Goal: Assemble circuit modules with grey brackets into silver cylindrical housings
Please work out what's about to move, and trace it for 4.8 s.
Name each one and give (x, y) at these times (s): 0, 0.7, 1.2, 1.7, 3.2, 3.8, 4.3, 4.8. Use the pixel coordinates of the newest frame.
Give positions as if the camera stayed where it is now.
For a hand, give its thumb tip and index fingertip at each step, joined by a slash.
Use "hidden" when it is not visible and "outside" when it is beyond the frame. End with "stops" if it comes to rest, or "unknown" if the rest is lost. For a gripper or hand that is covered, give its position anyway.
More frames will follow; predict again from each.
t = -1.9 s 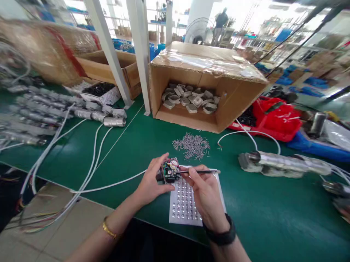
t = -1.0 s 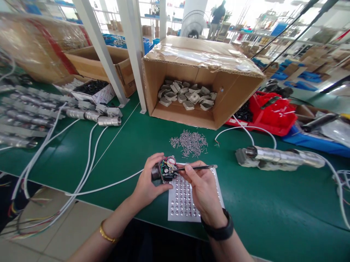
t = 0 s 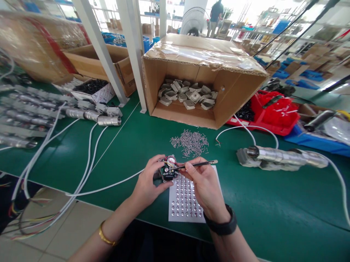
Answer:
black tweezers: (196, 164) (230, 161) (215, 145) (206, 136) (206, 164) (176, 165) (182, 171) (184, 181)
circuit module with silver cylinder and white cable: (167, 170) (166, 169) (167, 167) (167, 165) (166, 164) (159, 173) (162, 173) (166, 179)
grey plastic cover: hidden hidden hidden (199, 139) (196, 165) (164, 165) (167, 166) (170, 172)
left hand: (171, 183)/(165, 164) (168, 179)/(156, 151) unknown
right hand: (186, 163)/(189, 166) (215, 156)/(217, 155) (194, 102)/(199, 103) (194, 143)/(199, 135) (193, 177)/(195, 155) (159, 180)/(161, 152) (171, 169)/(172, 167) (169, 177)/(171, 170)

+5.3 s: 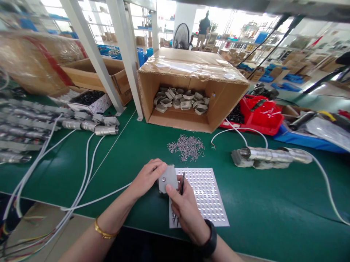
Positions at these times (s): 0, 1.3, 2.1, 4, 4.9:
black tweezers: (182, 189) (179, 176) (192, 172) (183, 180) (195, 181)
circuit module with silver cylinder and white cable: (165, 187) (162, 174) (160, 166) (163, 177) (183, 163)
grey plastic cover: (167, 180) (167, 165) (168, 164) (167, 170) (180, 174)
left hand: (167, 164)/(168, 173) (173, 150)/(169, 160) (171, 178)/(170, 154) (172, 156)/(172, 163) (179, 179)/(180, 166)
right hand: (168, 184)/(171, 179) (166, 173)/(171, 169) (184, 173)/(185, 169) (167, 176)/(172, 170) (182, 179)/(182, 168)

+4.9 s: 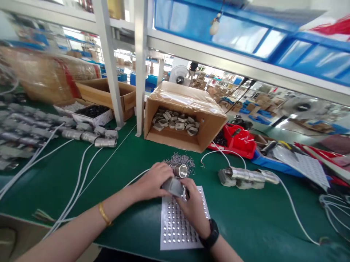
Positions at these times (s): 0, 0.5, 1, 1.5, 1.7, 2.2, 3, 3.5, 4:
black tweezers: (187, 194) (191, 185) (195, 179) (198, 173) (193, 180) (190, 179) (207, 169) (206, 170) (212, 177)
circuit module with silver cylinder and white cable: (178, 175) (185, 181) (190, 179) stops
grey plastic cover: (173, 187) (181, 195) hidden hidden hidden hidden (177, 198) stops
left hand: (174, 191)/(174, 179) (173, 206)/(172, 205) (172, 162)/(176, 160) (172, 160)/(175, 160) (173, 157)/(176, 159) unknown
right hand: (176, 192)/(176, 181) (202, 204)/(193, 196) (194, 172)/(189, 169) (191, 173)/(189, 173) (187, 183)/(184, 181) (186, 186)/(182, 183) (205, 173)/(202, 171) (204, 176)/(203, 173) (207, 179)/(207, 182)

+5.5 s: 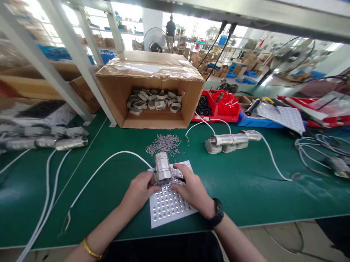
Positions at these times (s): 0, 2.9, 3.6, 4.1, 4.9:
black tweezers: (180, 178) (174, 171) (178, 178) (176, 185) (176, 182)
circuit module with silver cylinder and white cable: (162, 168) hidden (232, 157) stops
grey plastic cover: (164, 181) hidden (249, 158) stops
circuit module with silver cylinder and white cable: hidden (101, 166) (142, 186) (138, 220) (139, 218)
left hand: (157, 186)/(152, 187) (119, 169)/(104, 159) (153, 198)/(143, 173) (136, 233)/(151, 202) (144, 223)/(153, 206)
right hand: (175, 184)/(173, 167) (157, 178)/(162, 163) (162, 178)/(160, 168) (162, 184)/(167, 186) (164, 180)/(166, 185)

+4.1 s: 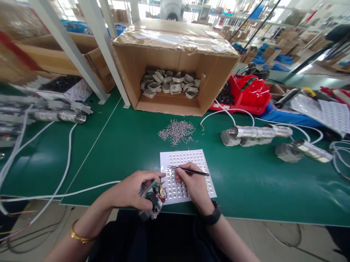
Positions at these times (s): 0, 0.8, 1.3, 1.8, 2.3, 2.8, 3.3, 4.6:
black tweezers: (190, 171) (190, 169) (193, 168) (178, 161) (177, 160) stops
circuit module with silver cylinder and white cable: (153, 198) (154, 196) (150, 164) stops
left hand: (151, 209)/(164, 183) (159, 201)/(166, 187) (159, 182)/(148, 153) (164, 179)/(150, 149) (160, 174)/(152, 149) (162, 176)/(155, 151) stops
right hand: (176, 169)/(179, 170) (177, 165)/(178, 170) (184, 165)/(187, 166) (172, 158)/(174, 161) (170, 158)/(172, 161) (169, 158)/(172, 160) stops

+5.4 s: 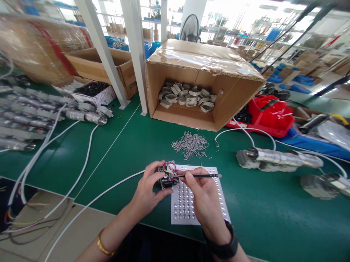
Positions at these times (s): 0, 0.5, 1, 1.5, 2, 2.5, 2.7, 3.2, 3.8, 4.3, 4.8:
black tweezers: (199, 175) (232, 116) (227, 146) (221, 175) (206, 178) (177, 160) (175, 165) (188, 182) (186, 188) (183, 186) (187, 184)
circuit module with silver cylinder and white cable: (167, 175) (167, 171) (167, 172) (166, 174) (168, 179) (162, 175) (156, 177) (166, 188) (163, 189) (161, 189) (165, 186)
grey plastic cover: (207, 106) (207, 106) (203, 111) (206, 189) (198, 181) (166, 164) (166, 174) (170, 182) (168, 183) (166, 183) (170, 178)
left hand: (170, 189)/(166, 174) (165, 182)/(168, 170) unknown
right hand: (187, 172)/(187, 175) (221, 117)/(214, 117) (204, 113)/(206, 116) (210, 184)/(210, 173) (196, 194)/(196, 164) (167, 178)/(164, 152) (164, 190)/(159, 160) (171, 186)/(172, 175) (168, 191)/(171, 175) (164, 190)/(169, 175) (170, 185)/(172, 173)

